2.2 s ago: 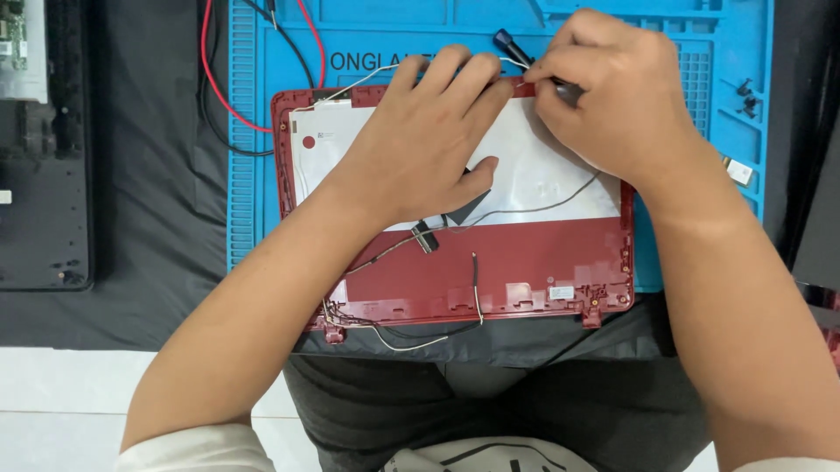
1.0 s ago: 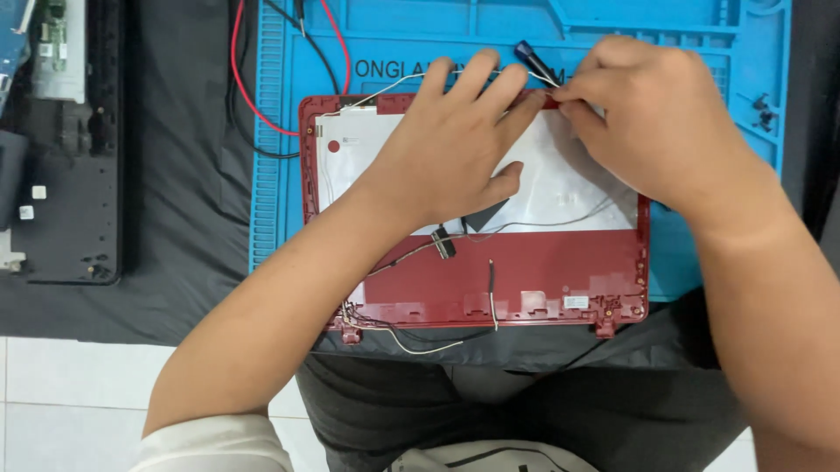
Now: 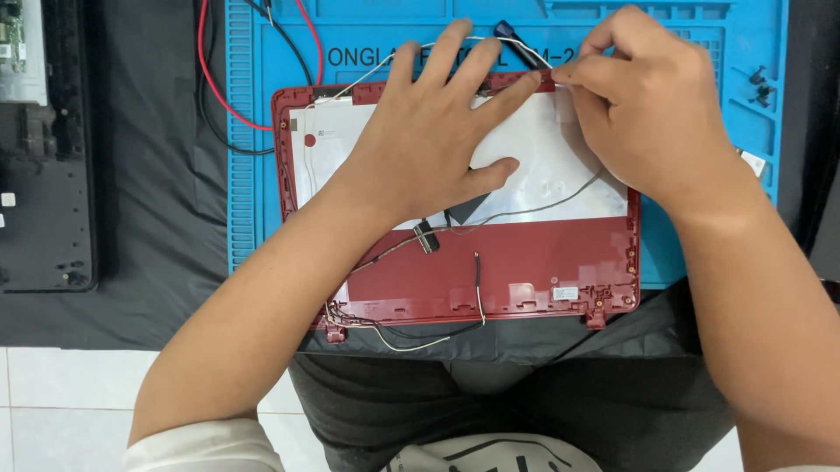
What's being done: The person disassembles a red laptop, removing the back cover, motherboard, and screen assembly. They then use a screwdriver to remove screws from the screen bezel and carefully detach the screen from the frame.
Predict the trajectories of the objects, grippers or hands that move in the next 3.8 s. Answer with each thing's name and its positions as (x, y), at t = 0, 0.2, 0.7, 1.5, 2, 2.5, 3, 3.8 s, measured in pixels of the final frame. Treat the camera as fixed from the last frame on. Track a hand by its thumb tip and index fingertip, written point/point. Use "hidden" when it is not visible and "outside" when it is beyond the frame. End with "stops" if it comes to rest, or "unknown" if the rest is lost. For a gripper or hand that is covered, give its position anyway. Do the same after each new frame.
red laptop screen back cover: (458, 201) (458, 201) (458, 201) (458, 201) (458, 201) (459, 201) (458, 198) (441, 199)
left hand: (510, 164)/(531, 76) (510, 163)/(533, 76) (512, 166)/(535, 85) (512, 167)/(538, 86) (513, 167)/(540, 91) (511, 162)/(541, 86) (502, 161)/(536, 81) (399, 76)/(409, 11)
right hand: (582, 81)/(564, 79) (586, 77)/(566, 77) (581, 98)/(567, 98) (593, 86)/(578, 88) (590, 86)/(577, 87) (571, 80)/(576, 79) (575, 69)/(579, 72) (596, 82)/(583, 80)

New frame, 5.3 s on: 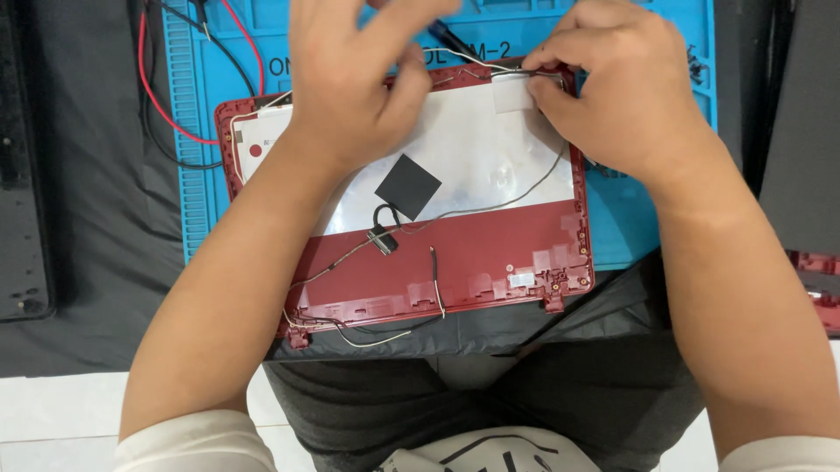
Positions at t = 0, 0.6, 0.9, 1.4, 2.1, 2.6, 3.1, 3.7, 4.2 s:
thin grey display cable: (472, 211) (477, 199) (480, 196) (476, 209) (480, 188) (476, 170) (480, 180) (478, 172) (479, 183)
left hand: (408, 58)/(451, 12) (457, 127)/(497, 81) (477, 124)/(502, 84) (472, 129)/(517, 76) (484, 141)/(515, 78) (485, 153)/(520, 81) (501, 123)/(539, 78) (502, 128)/(542, 83) (505, 130)/(549, 73)
right hand: (547, 82)/(541, 70) (563, 63)/(555, 61) (570, 70)/(561, 68) (559, 89)/(553, 87) (572, 59)/(571, 60) (568, 65)/(572, 52) (571, 64)/(581, 49) (575, 55)/(581, 49) (591, 70)/(588, 61)

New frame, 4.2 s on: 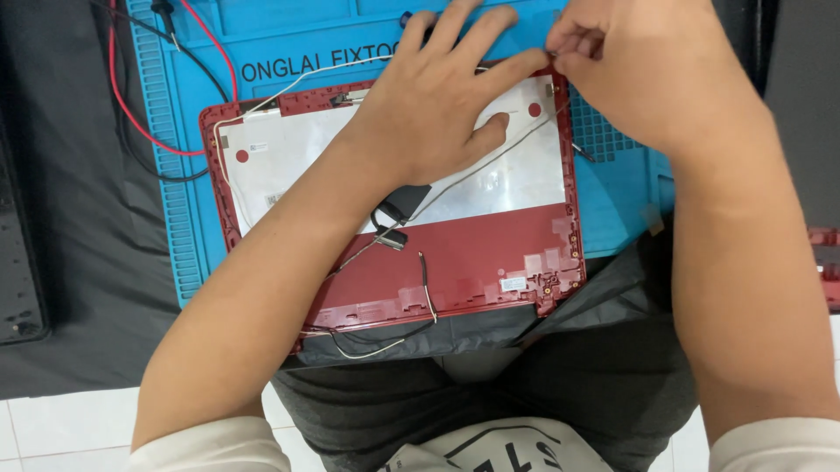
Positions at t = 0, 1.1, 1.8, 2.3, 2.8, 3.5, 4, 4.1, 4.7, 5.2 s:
thin grey display cable: (469, 176) (470, 175) (475, 196) (477, 199) (471, 190) (468, 190) (466, 183) (464, 181) (467, 176) (470, 175)
left hand: (491, 120)/(530, 59) (498, 126)/(541, 62) (500, 128)/(538, 66) (504, 131)/(540, 64) (500, 128)/(537, 66) (497, 129)/(532, 67) (491, 126)/(529, 78) (489, 128)/(526, 76) (494, 122)/(512, 73) (447, 97)/(467, 44)
right hand: (574, 54)/(570, 45) (583, 53)/(578, 45) (579, 81)/(576, 57) (560, 104)/(566, 75) (568, 93)/(572, 71) (566, 89)/(556, 75) (572, 79)/(566, 73) (575, 78)/(575, 73) (567, 80)/(564, 80) (561, 98)/(558, 84)

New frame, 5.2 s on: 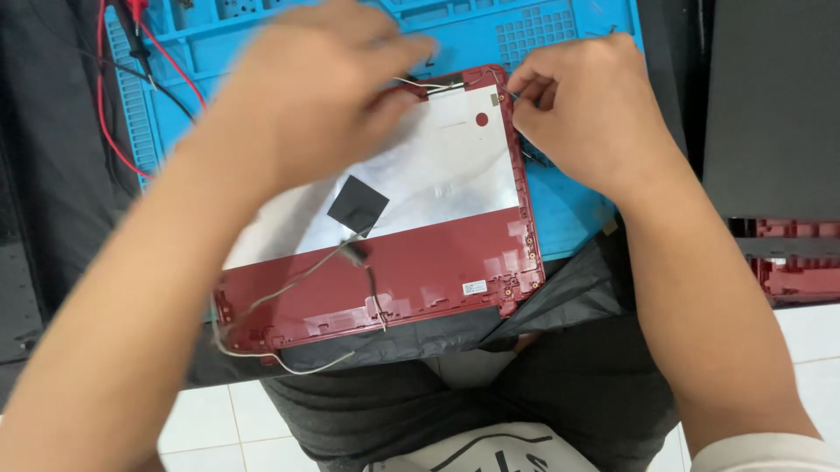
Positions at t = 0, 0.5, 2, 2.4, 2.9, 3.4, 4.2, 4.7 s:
thin grey display cable: (438, 181) (471, 194) (471, 190) (463, 179) (462, 180) (463, 176) (465, 183) (468, 194)
left hand: (399, 109)/(413, 58) (449, 194)/(467, 122) (468, 207)/(490, 111) stops
right hand: (521, 102)/(518, 89) (521, 102)/(522, 91) (531, 115)/(525, 94) (543, 92)/(535, 75) (537, 96)/(526, 89) (545, 88)/(529, 77) (528, 85)/(527, 87) (517, 107)/(516, 89)

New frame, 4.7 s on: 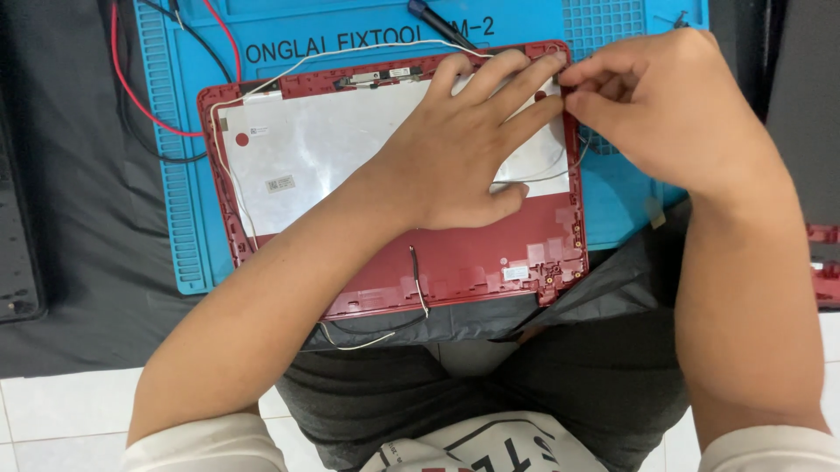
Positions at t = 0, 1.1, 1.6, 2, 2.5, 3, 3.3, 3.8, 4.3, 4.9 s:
thin grey display cable: (512, 182) (515, 182) (543, 156) (545, 178) (544, 182) (539, 181) (538, 183) (535, 182) (525, 186) (521, 185)
left hand: (512, 194)/(550, 101) (512, 196)/(559, 114) (494, 166)/(537, 145) (500, 214)/(558, 146) (502, 224)/(566, 159) (500, 221)/(562, 160) (503, 216)/(552, 165) (501, 214)/(555, 150) (501, 216)/(559, 133) (501, 213)/(547, 108)
right hand: (578, 95)/(578, 77) (582, 95)/(583, 67) (599, 86)/(570, 76) (591, 86)/(572, 76) (574, 88)/(567, 71) (570, 89)/(566, 70) (570, 90)/(564, 71) (563, 93)/(565, 74) stops

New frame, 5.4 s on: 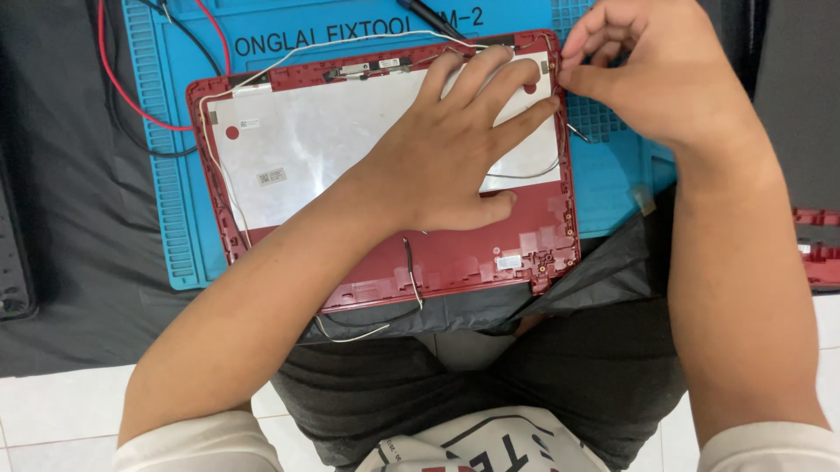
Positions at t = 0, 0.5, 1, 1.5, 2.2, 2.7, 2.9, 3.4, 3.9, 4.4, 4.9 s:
thin grey display cable: (516, 176) (517, 178) (520, 176) (534, 171) (520, 148) (539, 174) (547, 178) (560, 176) stops
left hand: (499, 205)/(546, 101) (490, 203)/(544, 114) (498, 205)/(551, 148) (503, 178)/(524, 169) (489, 164)/(487, 151) (494, 187)/(518, 174) (503, 191)/(522, 181) (527, 203)/(546, 190) (521, 216)/(554, 193) (526, 218)/(561, 193) (504, 220)/(556, 187)
right hand: (563, 77)/(568, 59) (565, 84)/(570, 62) (563, 108)/(567, 57) (568, 139)/(558, 64) (568, 140)/(556, 65) (565, 141)/(555, 68) (562, 152)/(552, 66) (570, 166)/(544, 62) (565, 161)/(544, 66) (563, 168)/(537, 63) (572, 170)/(536, 74)

